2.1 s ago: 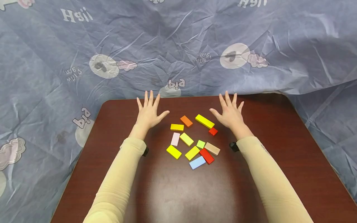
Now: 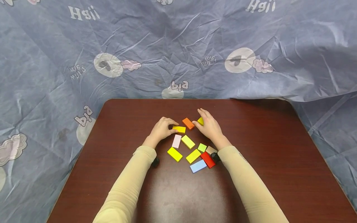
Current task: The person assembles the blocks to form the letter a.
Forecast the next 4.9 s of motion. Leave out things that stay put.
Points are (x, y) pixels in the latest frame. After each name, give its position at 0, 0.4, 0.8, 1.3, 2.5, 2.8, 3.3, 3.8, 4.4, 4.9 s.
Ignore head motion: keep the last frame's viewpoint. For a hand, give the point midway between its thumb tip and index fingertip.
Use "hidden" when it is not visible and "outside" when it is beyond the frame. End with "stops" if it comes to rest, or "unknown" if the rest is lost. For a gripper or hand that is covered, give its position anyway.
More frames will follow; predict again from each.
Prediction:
short yellow block: (179, 129) (179, 128) (177, 124) (177, 123) stops

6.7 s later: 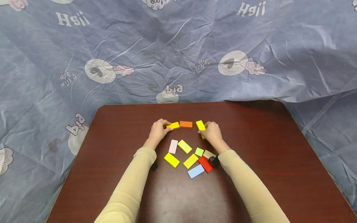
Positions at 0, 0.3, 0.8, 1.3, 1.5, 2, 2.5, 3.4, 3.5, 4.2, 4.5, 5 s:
right hand: (206, 130) (204, 132) (202, 133) (201, 134) (200, 134) (200, 134) (199, 130) (188, 147) (188, 147) (187, 143) (188, 143) (191, 142)

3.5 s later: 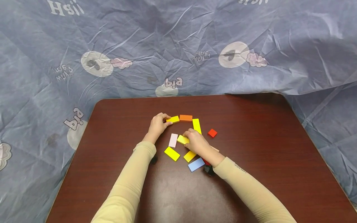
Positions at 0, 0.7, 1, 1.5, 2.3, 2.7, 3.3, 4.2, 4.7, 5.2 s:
right hand: (188, 141) (187, 138) (188, 137) (191, 137) (193, 136) (194, 135) (194, 137) (194, 138) (194, 138) (180, 136)

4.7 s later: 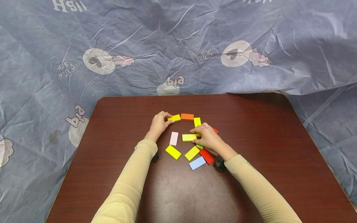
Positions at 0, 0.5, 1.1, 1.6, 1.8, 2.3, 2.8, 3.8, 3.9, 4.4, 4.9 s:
right hand: (195, 137) (181, 135) (176, 138) (178, 138) (179, 138) (181, 138) (183, 137) stops

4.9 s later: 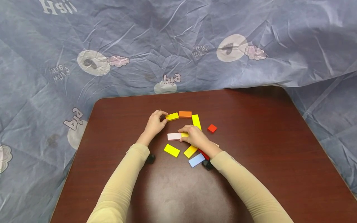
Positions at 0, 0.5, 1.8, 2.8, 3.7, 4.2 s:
small red square block: (212, 128) (212, 128) (212, 128) (212, 129) (204, 137) (202, 138)
left hand: (172, 118) (175, 127) (178, 137) stops
right hand: (183, 136) (183, 135) (207, 124) (216, 129) (209, 138) (206, 140)

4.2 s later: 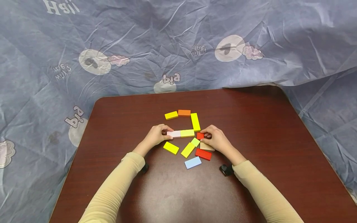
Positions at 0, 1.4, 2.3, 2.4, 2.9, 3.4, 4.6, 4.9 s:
right hand: (205, 138) (203, 136) (203, 135) (203, 135) (210, 138) (214, 148) (210, 148) (207, 148)

